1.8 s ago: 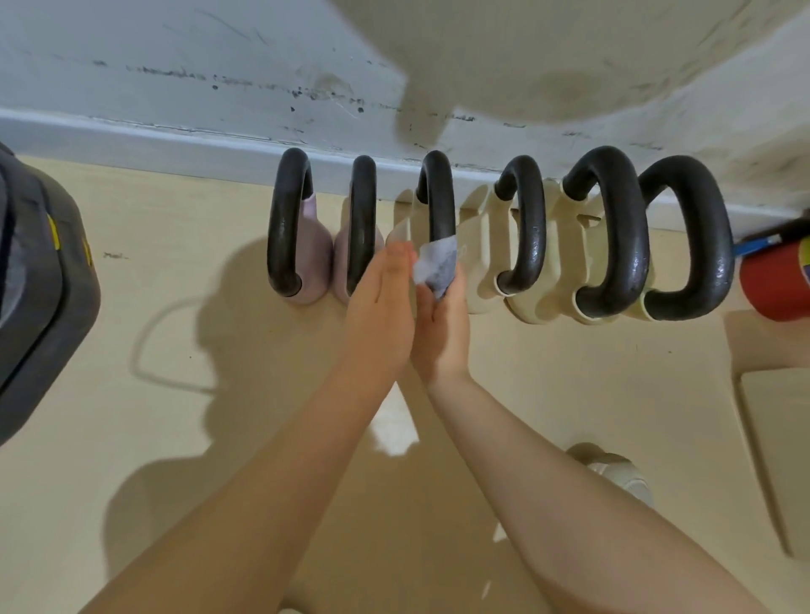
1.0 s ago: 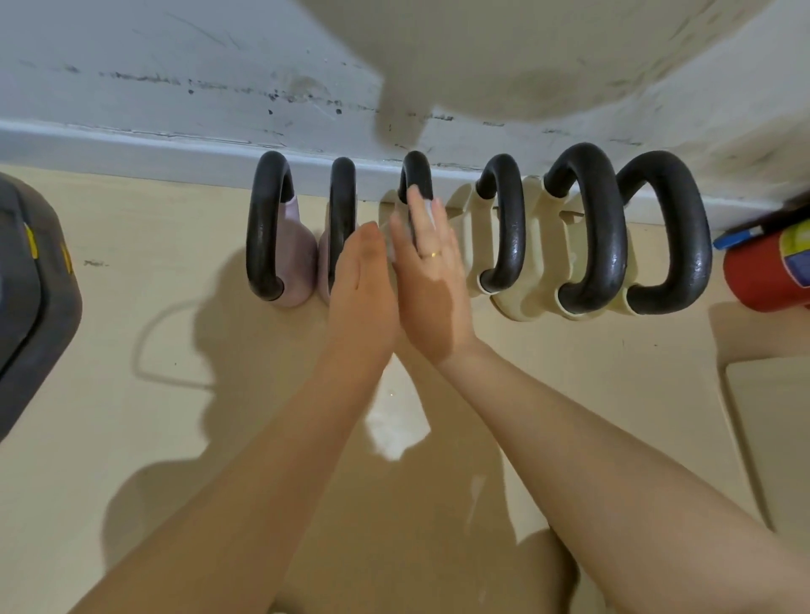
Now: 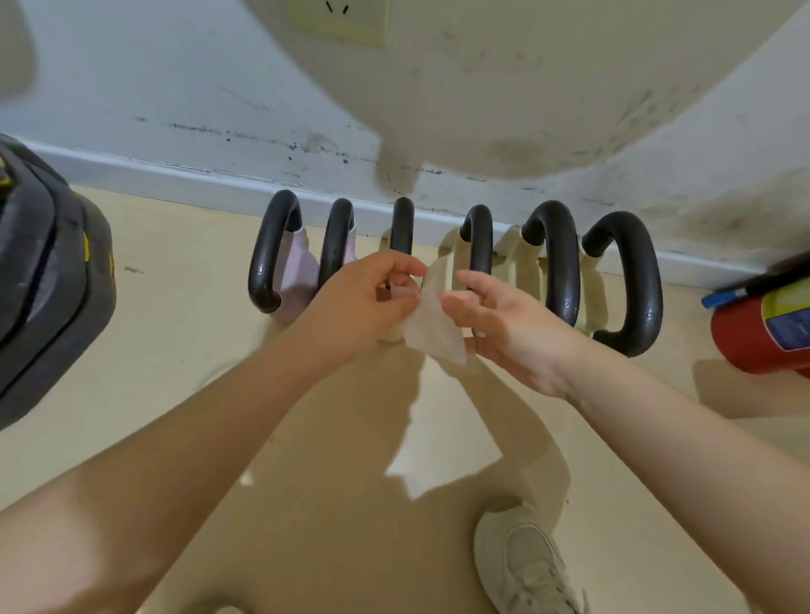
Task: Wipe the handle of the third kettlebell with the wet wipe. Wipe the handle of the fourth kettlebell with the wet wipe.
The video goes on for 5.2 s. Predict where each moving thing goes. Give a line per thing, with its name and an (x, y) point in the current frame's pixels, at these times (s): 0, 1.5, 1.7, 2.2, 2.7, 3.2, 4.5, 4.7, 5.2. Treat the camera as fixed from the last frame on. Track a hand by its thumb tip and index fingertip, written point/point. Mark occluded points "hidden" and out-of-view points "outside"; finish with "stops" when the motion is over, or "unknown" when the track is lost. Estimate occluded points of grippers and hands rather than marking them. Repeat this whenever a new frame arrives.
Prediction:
white wet wipe: (433, 323) (477, 245) (469, 232) (460, 237) (456, 221) (496, 224) (478, 308) (479, 316) (473, 235)
left hand: (418, 294)/(432, 270) (492, 261)/(485, 270) (495, 262)/(476, 280) (489, 269)/(469, 293) (486, 266)/(471, 289) (492, 258)/(481, 282) (476, 274)/(499, 272) (478, 266)/(507, 268) (448, 236)/(464, 256)
right hand: (437, 299)/(447, 274) (502, 235)/(465, 231) (491, 225)/(455, 224) (487, 250)/(462, 251) (467, 199)/(471, 222) (501, 206)/(478, 224) (455, 303)/(478, 264) (445, 310)/(451, 284) (469, 228)/(485, 194)

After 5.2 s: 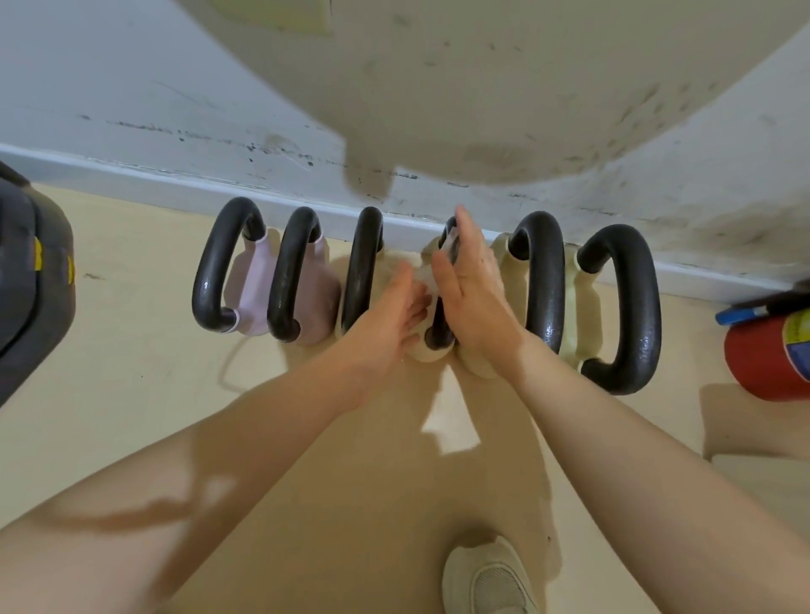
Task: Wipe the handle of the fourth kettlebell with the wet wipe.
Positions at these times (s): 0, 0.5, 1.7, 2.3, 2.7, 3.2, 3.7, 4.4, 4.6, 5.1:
white wet wipe: (443, 253) hidden hidden (454, 269) (454, 285) (447, 293) (449, 302) (450, 333) (446, 253) (432, 301)
left hand: (408, 259)/(435, 275) (392, 255)/(433, 274) (388, 273)/(420, 280) (425, 294)/(455, 295) (431, 294)/(463, 301) (400, 308)/(448, 327) (391, 296)/(425, 309) (401, 295)/(431, 303) (399, 294)/(424, 300) (405, 286)/(427, 308)
right hand: (436, 248)/(459, 206) (429, 256)/(445, 254) (429, 365)/(411, 323) (449, 276)/(469, 256) (461, 316)/(454, 300) (449, 258)/(433, 294) (431, 289)/(436, 301) (438, 317)/(441, 289) (449, 266)/(459, 225) (425, 348)/(405, 324)

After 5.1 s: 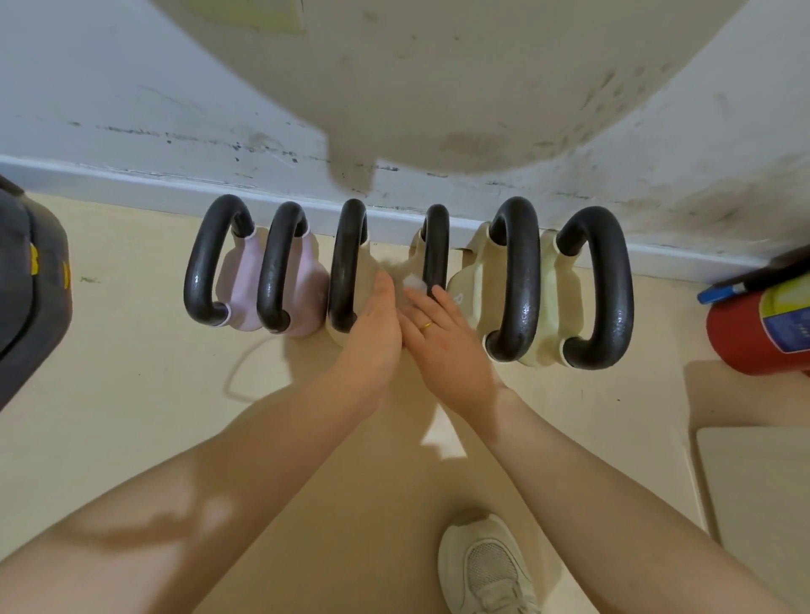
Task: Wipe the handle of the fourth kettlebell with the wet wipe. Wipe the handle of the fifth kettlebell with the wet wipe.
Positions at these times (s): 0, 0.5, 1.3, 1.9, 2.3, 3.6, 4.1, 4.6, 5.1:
white wet wipe: (415, 286) (482, 336) (586, 245) (482, 222) hidden (514, 217) (515, 211) (513, 216) (535, 248)
left hand: (387, 271)/(411, 293) (477, 318)/(474, 294) (545, 232)/(526, 257) (514, 289)/(508, 300) (512, 309)/(506, 311) (539, 269)/(527, 273) (541, 296)/(532, 292) stops
right hand: (410, 331)/(391, 310) (486, 286)/(466, 288) (594, 221)/(590, 234) (497, 209)/(476, 223) (443, 273)/(480, 297) (527, 190)/(490, 227) (532, 197)/(519, 196) (524, 217)/(507, 211) (545, 221)/(504, 246)

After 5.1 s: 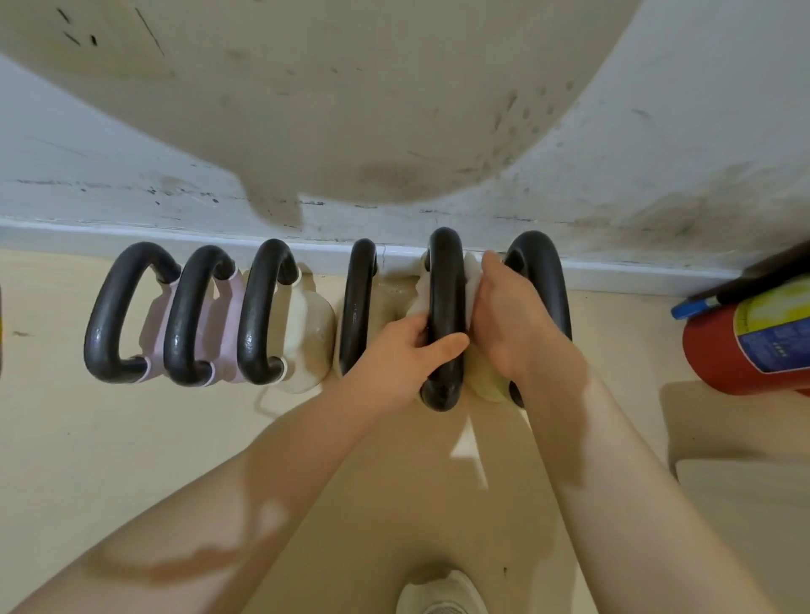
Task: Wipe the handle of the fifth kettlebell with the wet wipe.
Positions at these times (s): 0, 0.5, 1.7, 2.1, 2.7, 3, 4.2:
white wet wipe: (471, 279) (430, 247) (458, 278) (457, 278) (456, 318) (455, 314) (452, 299)
left hand: (467, 334)/(466, 328) (471, 333)/(460, 336) (467, 334)/(448, 317) (465, 335)/(455, 327) (465, 336)/(440, 334) (384, 318)/(423, 332) (439, 364)/(435, 325)
right hand: (476, 251)/(441, 277) (432, 237)/(422, 256) (479, 267)/(457, 273) (454, 264)/(432, 289) (444, 312)/(434, 294) (425, 304)/(417, 273) (447, 290)/(426, 301)

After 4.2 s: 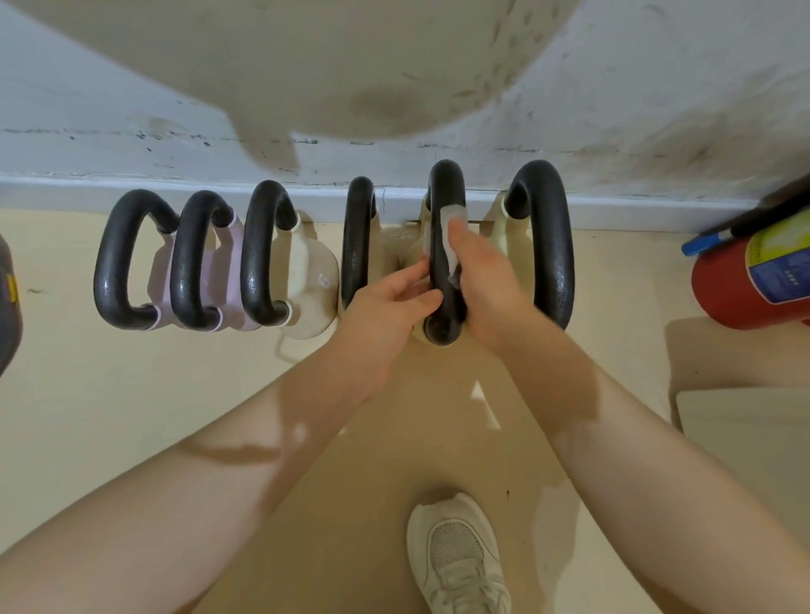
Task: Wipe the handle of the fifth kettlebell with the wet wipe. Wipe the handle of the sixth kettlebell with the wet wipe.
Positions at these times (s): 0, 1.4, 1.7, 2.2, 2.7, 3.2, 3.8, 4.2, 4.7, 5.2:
white wet wipe: (452, 234) (446, 331) (423, 245) (417, 271) (411, 295) (406, 318) (451, 220) (453, 296) (482, 337) (580, 288)
left hand: (439, 297)/(435, 261) (440, 295)/(443, 285) (387, 270)/(406, 293) (352, 268)/(390, 290) (342, 271)/(392, 300) (339, 284)/(391, 310) (425, 307)/(440, 284) (421, 301)/(443, 286) (418, 294)/(435, 272) (563, 262)/(557, 270)
right hand: (446, 224)/(426, 238) (429, 323)/(448, 278) (417, 256)/(416, 234) (396, 265)/(402, 205) (420, 312)/(442, 307) (425, 310)/(448, 303) (446, 232)/(457, 221) (442, 286)/(466, 261) (472, 320)/(457, 322) (605, 271)/(557, 262)

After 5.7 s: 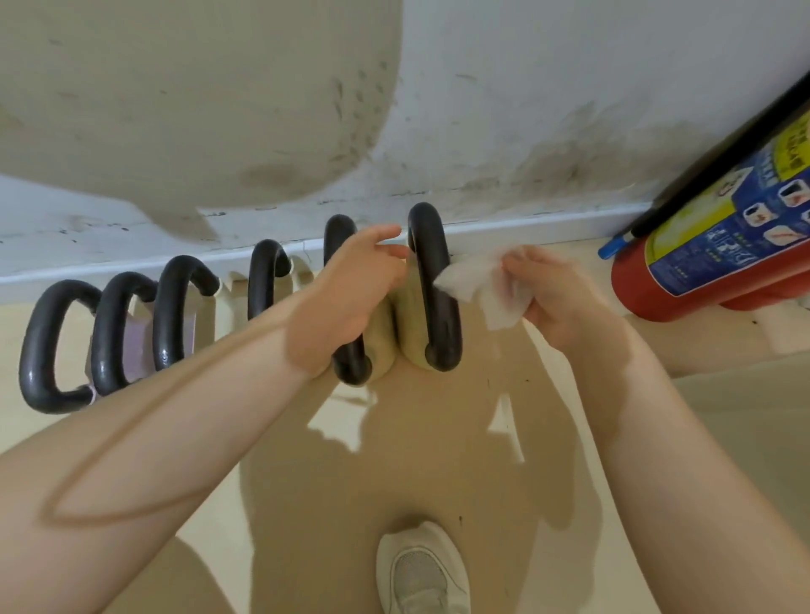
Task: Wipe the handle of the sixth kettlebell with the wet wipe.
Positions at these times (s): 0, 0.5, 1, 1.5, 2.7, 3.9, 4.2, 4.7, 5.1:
white wet wipe: (486, 286) (429, 226) (414, 243) (423, 239) (429, 227) (451, 339) (418, 250) (413, 224) hidden
left hand: (411, 264)/(407, 225) (446, 249)/(447, 251) (448, 268)/(449, 270) (450, 256)/(456, 270) (439, 254)/(446, 263) (438, 330)/(440, 327) (399, 270)/(410, 278) (380, 262)/(397, 293) (380, 263)/(391, 279)
right hand: (497, 261)/(490, 262) (459, 223)/(430, 218) (412, 216)/(407, 243) (393, 199)/(413, 246) (424, 205)/(423, 224) (434, 341)/(428, 329) (422, 261)/(417, 222) (401, 288)/(433, 296) (424, 340)/(433, 326)

